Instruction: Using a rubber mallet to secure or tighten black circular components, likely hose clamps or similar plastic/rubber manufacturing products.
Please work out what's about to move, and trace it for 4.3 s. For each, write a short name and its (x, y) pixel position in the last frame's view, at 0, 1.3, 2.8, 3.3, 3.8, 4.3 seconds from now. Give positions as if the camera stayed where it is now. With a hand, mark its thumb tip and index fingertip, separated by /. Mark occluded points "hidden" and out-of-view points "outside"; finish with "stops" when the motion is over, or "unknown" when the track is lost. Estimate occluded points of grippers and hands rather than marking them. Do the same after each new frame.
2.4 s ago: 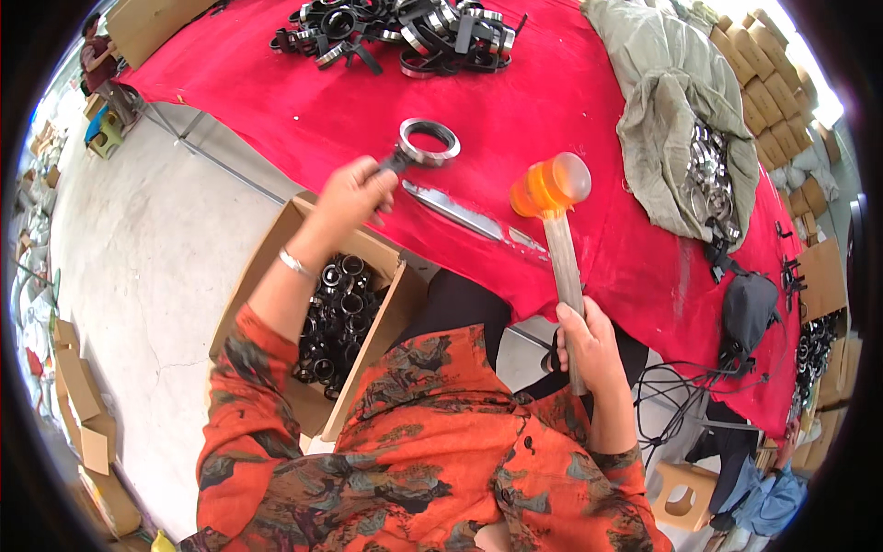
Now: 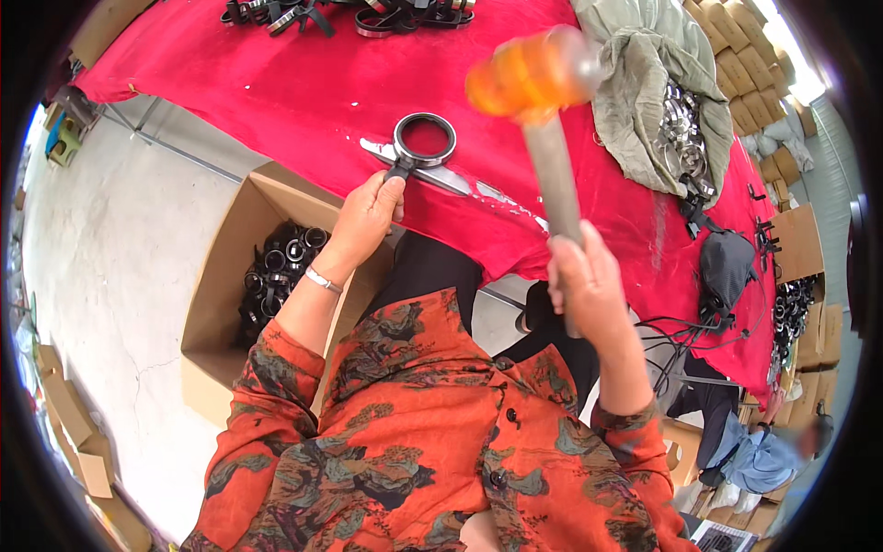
orange rubber mallet with wooden handle: (545, 138) (526, 196) (516, 215) (426, 157) (520, 125) (564, 142)
left hand: (399, 179)/(397, 201) (312, 31)/(312, 24) (420, 200)/(417, 207) (420, 189)/(417, 212) (414, 194)/(411, 216) (412, 187)/(410, 213)
right hand: (557, 238)/(555, 255) (537, 279)/(543, 282) (532, 299)/(542, 272) (483, 238)/(505, 229) (545, 190)/(549, 217) (577, 233)/(560, 253)

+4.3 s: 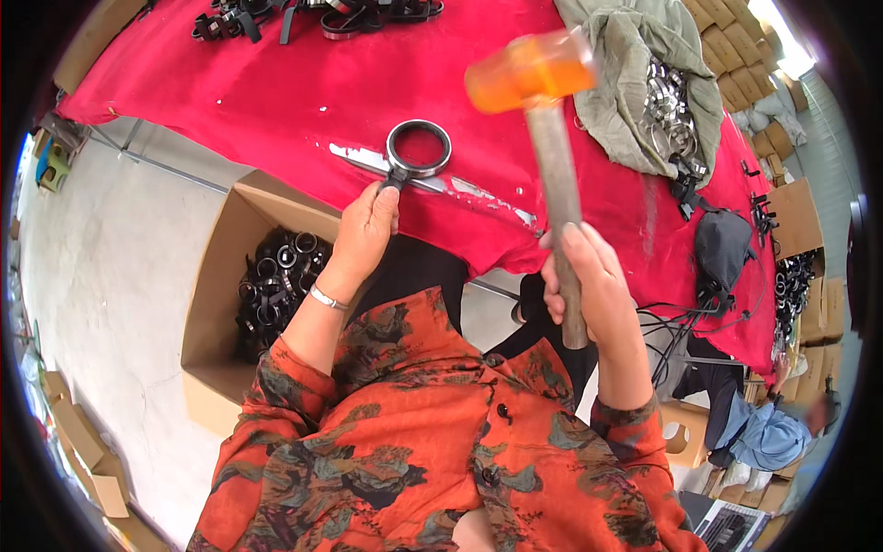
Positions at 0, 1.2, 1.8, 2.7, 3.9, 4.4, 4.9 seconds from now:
orange rubber mallet with wooden handle: (548, 131) (552, 192) (539, 224) (541, 249) (593, 157) (461, 136) (472, 97)
left hand: (392, 187)/(394, 214) (257, 145)/(265, 158) (696, 327)/(668, 331) (306, 18)/(295, 21) (381, 186)/(385, 203) (386, 183)/(389, 204) (396, 184)/(395, 207)
right hand: (565, 227)/(549, 249) (547, 272)/(543, 281) (550, 302)/(531, 299) (563, 315)/(527, 314) (571, 276)/(568, 237) (482, 256)/(496, 214) (495, 174)/(526, 175)

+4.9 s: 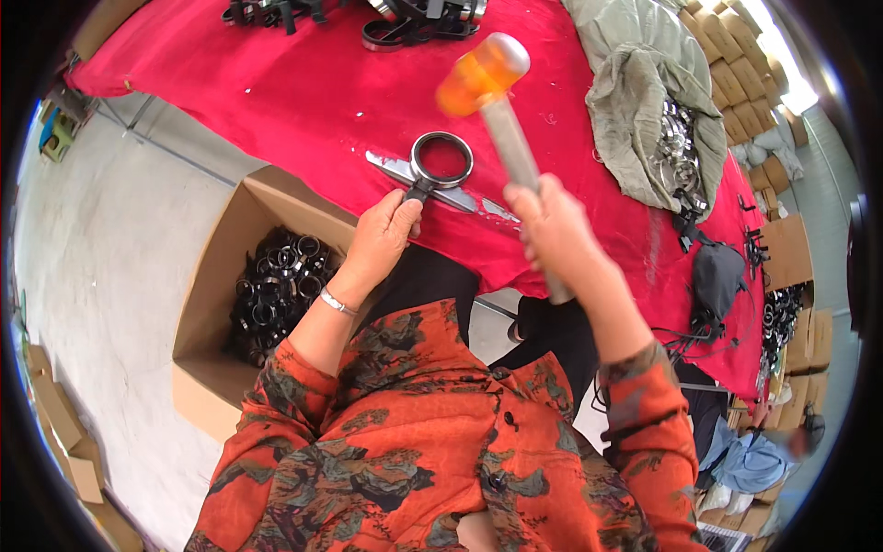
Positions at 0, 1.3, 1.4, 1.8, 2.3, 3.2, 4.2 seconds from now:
orange rubber mallet with wooden handle: (501, 121) (500, 173) (482, 132) (513, 145) (527, 227) (548, 233) (448, 172)
black and silver ring clamp: (439, 164) (426, 163) (425, 163) (356, 209) hidden hidden hidden
black and silver ring clamp: hidden hidden hidden hidden outside (435, 166) (445, 159)
left hand: (417, 199)/(413, 221) (407, 200)/(407, 221) (408, 200)/(406, 222) (324, 245)/(332, 257) outside (403, 196)/(394, 199) (428, 195)/(415, 210)
right hand: (517, 197)/(544, 200) (512, 285)/(542, 267) (497, 256)/(537, 240) (532, 240)/(553, 233) (537, 314)/(542, 305) (547, 317)/(539, 312) (494, 258)/(522, 255)

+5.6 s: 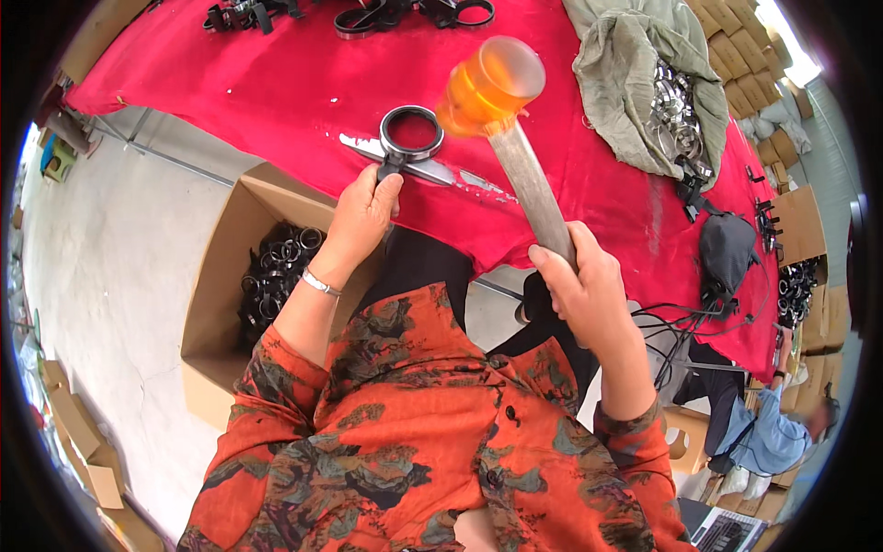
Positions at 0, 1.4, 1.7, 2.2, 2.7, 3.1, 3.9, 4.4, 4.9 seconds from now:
orange rubber mallet with wooden handle: (509, 142) (493, 111) (499, 153) (529, 185) (536, 200) (538, 198) (495, 187) (508, 192) (481, 192)
black and silver ring clamp: hidden hidden hidden hidden outside (427, 52) (378, 103) (406, 139) (409, 134)
left hand: (396, 175)/(392, 191) (409, 175)/(396, 193) (404, 175)/(394, 193) (254, 200)/(248, 204) (404, 2)/(401, 2) outside (407, 163)/(400, 151) (380, 179)/(396, 193) (386, 169)/(393, 191)
right hand: (535, 250)/(556, 255) (530, 187)/(555, 190) (523, 241)/(547, 245) (541, 271)/(540, 277) (554, 284)/(533, 287) (549, 282)/(527, 282) (513, 286)/(507, 286) (507, 294)/(506, 285) (502, 283)/(525, 264)

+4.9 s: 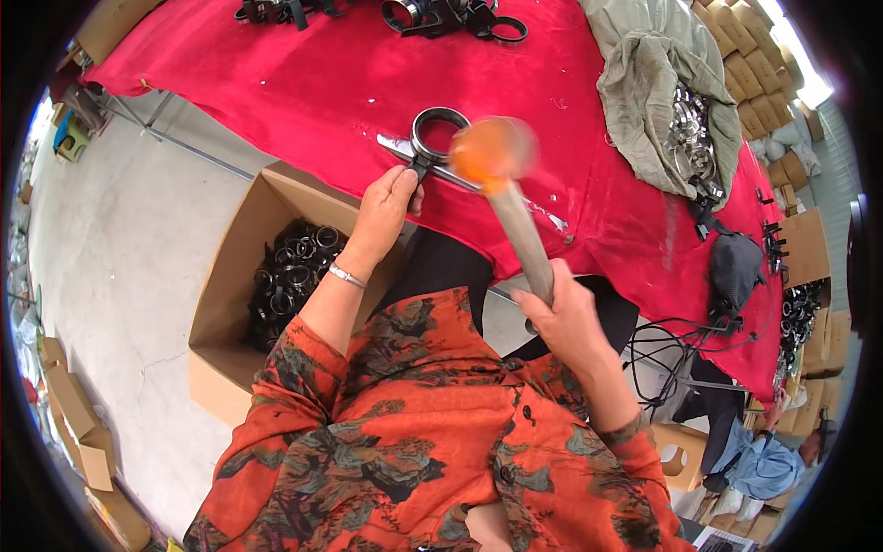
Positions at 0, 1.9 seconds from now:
orange rubber mallet with wooden handle: (506, 200) (558, 141)
right hand: (522, 288)/(545, 271) (557, 251)/(576, 253)

